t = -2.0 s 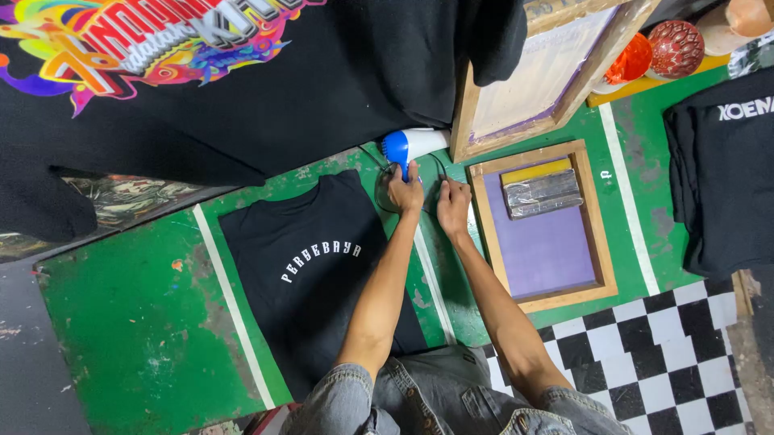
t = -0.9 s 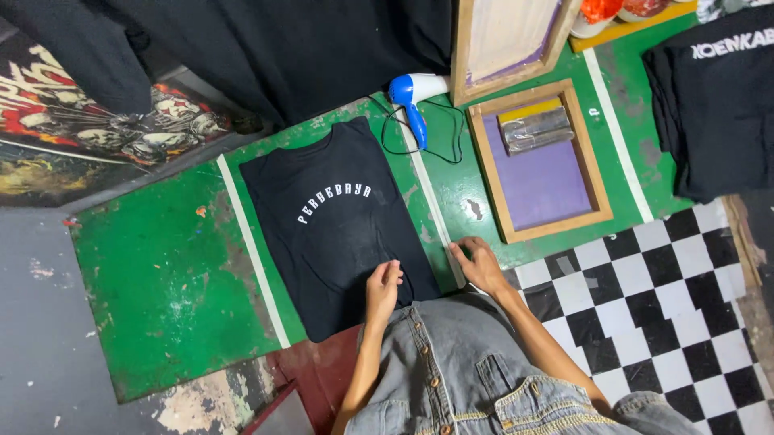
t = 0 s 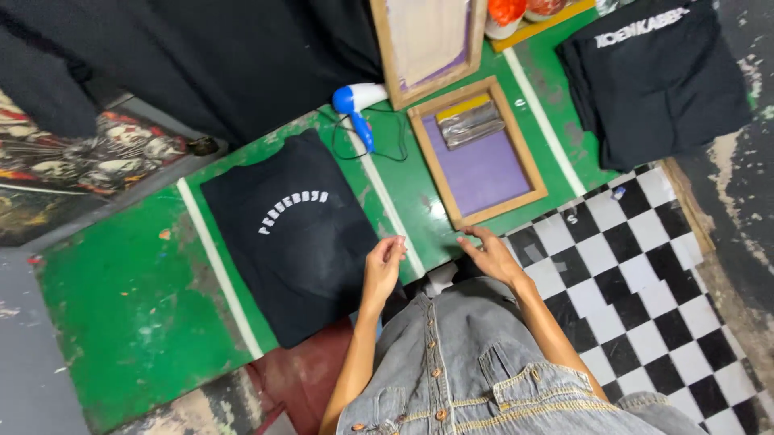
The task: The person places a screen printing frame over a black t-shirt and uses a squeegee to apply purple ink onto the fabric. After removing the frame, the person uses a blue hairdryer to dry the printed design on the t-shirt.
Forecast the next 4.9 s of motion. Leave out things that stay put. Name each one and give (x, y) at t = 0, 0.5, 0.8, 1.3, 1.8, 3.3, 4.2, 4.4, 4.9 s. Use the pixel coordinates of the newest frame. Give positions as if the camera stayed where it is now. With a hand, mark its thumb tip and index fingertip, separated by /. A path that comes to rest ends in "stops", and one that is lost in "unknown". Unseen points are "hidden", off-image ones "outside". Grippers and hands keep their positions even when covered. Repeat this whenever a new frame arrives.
wooden printing frame with purple screen: (476, 153) (476, 153) (476, 153) (486, 159) (493, 162) (297, 238) (288, 239) stops
squeegee with yellow blade: (469, 121) (469, 121) (469, 121) (469, 121) (493, 130) (289, 207) (287, 208) (275, 212) (278, 204)
left hand: (399, 242)/(403, 240) (461, 175)/(459, 173) (461, 170)/(454, 174) (449, 189)/(430, 182) (453, 186)/(437, 184) (276, 265)/(264, 266) (301, 233)/(303, 202) (289, 236)/(290, 204) (289, 216)/(291, 193)
right hand: (459, 240)/(461, 230) (528, 150)/(531, 138) (519, 146)/(524, 141) (516, 160)/(526, 151) (523, 166)/(531, 154) (338, 228)/(347, 217) stops

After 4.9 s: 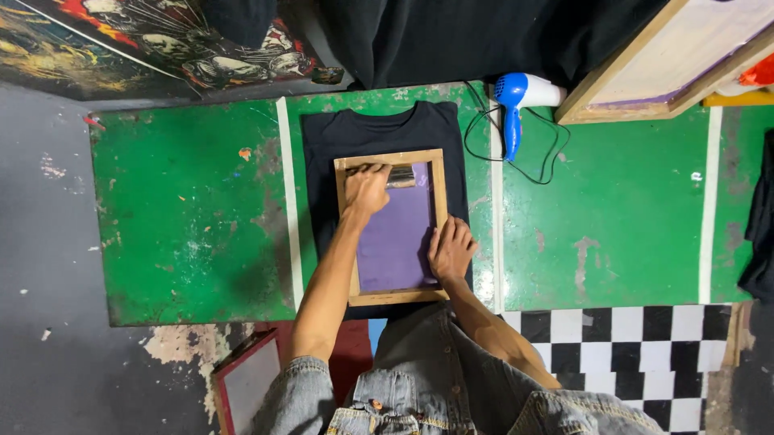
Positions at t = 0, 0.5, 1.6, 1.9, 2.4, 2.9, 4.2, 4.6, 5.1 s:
squeegee with yellow blade: (381, 176) (382, 185) (390, 176) (387, 193) (397, 286) (390, 182) (394, 201) (393, 205) (402, 276)
left hand: (382, 188)/(391, 163) (382, 195)/(389, 172) (391, 185)/(395, 174) (389, 206)/(391, 178) (398, 296)/(402, 272) (391, 191)/(395, 179) (398, 209)/(399, 201) (396, 219)/(395, 192) (404, 284)/(409, 268)

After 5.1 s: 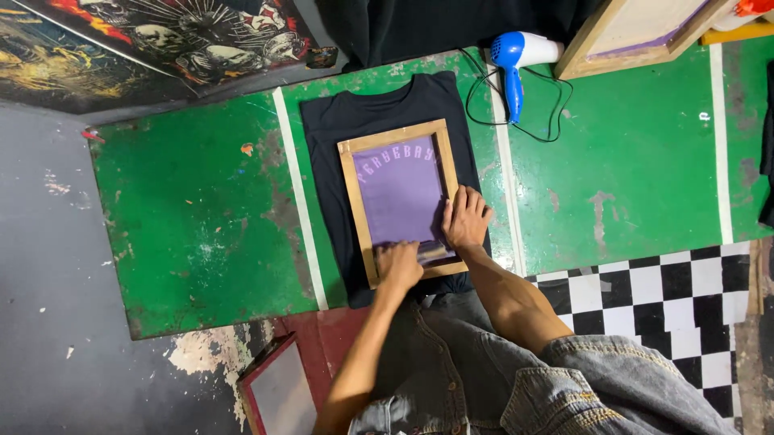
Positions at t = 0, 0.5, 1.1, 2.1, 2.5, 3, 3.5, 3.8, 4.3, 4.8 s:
wooden printing frame with purple screen: (405, 203) (405, 204) (403, 202) (404, 209) (402, 209) (406, 202) (403, 200) (404, 206) (401, 218) (403, 216)
squeegee with yellow blade: (411, 254) (400, 154) (411, 265) (402, 169) (402, 173) (402, 173) (402, 173) (398, 177) stops
left hand: (414, 263)/(417, 246) (399, 162)/(403, 151) (414, 277)/(418, 250) (402, 186)/(407, 155) (400, 242)/(402, 205) (401, 277)/(396, 263) (392, 283)/(391, 266) (392, 288)/(392, 275) (388, 296)/(387, 281) (386, 298)/(387, 283)
right hand: (448, 201)/(461, 186) (448, 203)/(462, 189) (446, 201)/(460, 185) (447, 208)/(460, 192) (447, 208)/(461, 192) (449, 234)/(447, 214) (454, 272)/(451, 257) (460, 282)/(454, 260) (461, 291)/(456, 271) (458, 289)/(455, 268)

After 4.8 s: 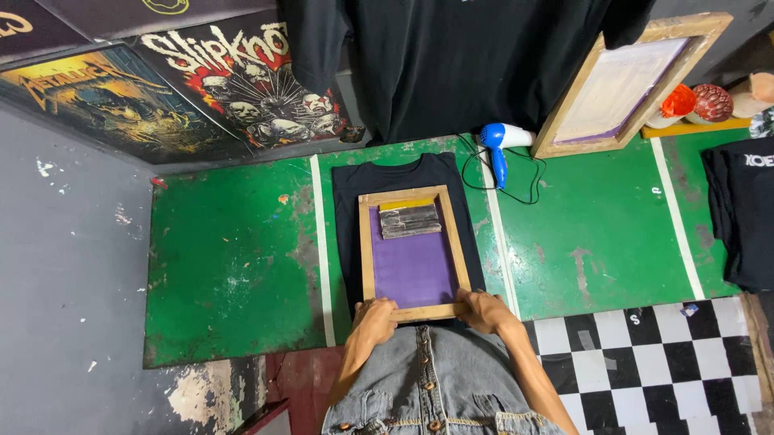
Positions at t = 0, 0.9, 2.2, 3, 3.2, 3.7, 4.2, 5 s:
squeegee with yellow blade: (410, 219) (410, 217) (409, 294) (407, 203) (403, 215) (412, 299) (411, 203) (423, 293)
left hand: (394, 324)/(396, 311) (406, 263)/(405, 248) (413, 309)/(411, 285) (411, 212)/(404, 201) (406, 220)/(404, 207) (416, 313)/(416, 290) (414, 211)/(410, 207) (423, 300)/(426, 290)
right hand: (461, 316)/(457, 299) (447, 261)/(458, 243) (457, 250)/(456, 242) (457, 251)/(458, 244) (457, 252)/(458, 244) (460, 247)/(459, 239) stops

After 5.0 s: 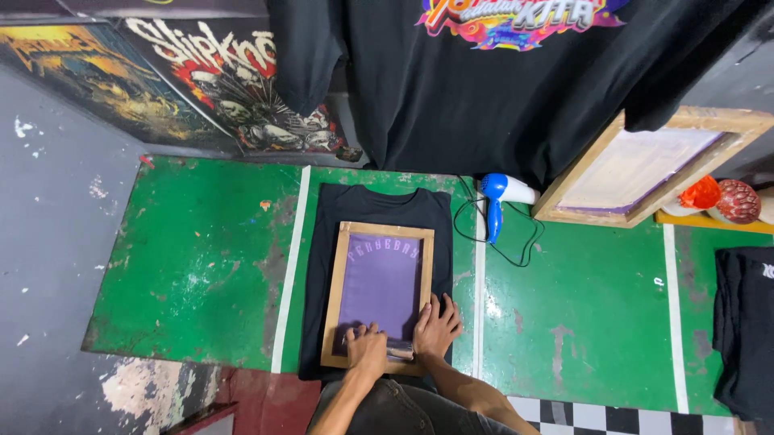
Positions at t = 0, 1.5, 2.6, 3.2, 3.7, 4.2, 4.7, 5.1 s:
squeegee with yellow blade: (380, 347) (380, 316) (371, 329) (382, 270) (382, 274) (382, 274) (379, 271) (376, 264)
left hand: (379, 353)/(384, 343) (383, 324)/(380, 317) (370, 337)/(367, 330) (369, 287)/(386, 259) (357, 355)/(359, 331) (349, 371)/(351, 357) (337, 371)/(345, 358) (327, 368)/(330, 366)
right hand: (429, 308)/(432, 296) (431, 306)/(434, 297) (426, 309)/(431, 302) (428, 310)/(433, 303) (427, 313)/(431, 301) (396, 389)/(407, 362) (414, 379)/(410, 369) (406, 384)/(405, 363)

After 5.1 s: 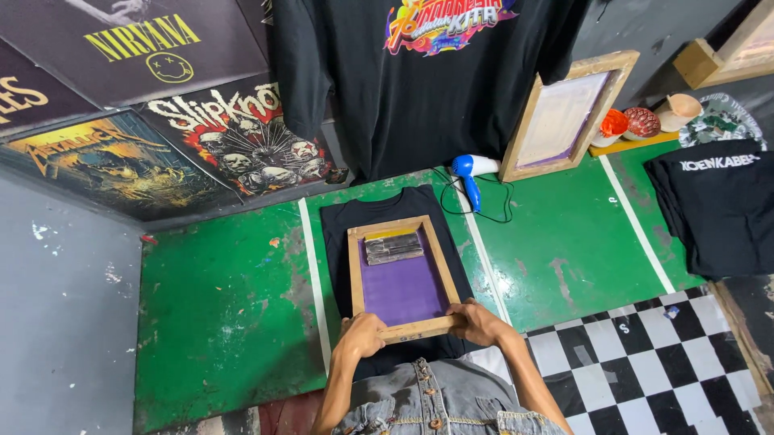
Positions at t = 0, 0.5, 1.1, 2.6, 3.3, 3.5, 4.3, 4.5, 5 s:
squeegee with yellow blade: (393, 247) (392, 246) (393, 245) (402, 290) (396, 248) (393, 231) (411, 312) (400, 268) (404, 275)
left hand: (383, 344)/(384, 342) (381, 344)/(384, 340) (390, 351)/(383, 344) (411, 297)/(409, 280) (402, 254)/(397, 250) (399, 238)/(396, 220) (412, 317)/(408, 318) (404, 273)/(399, 275) (414, 282)/(408, 265)
right hand: (454, 333)/(447, 318) (448, 335)/(444, 321) (445, 340)/(440, 326) (443, 277)/(438, 268) stops

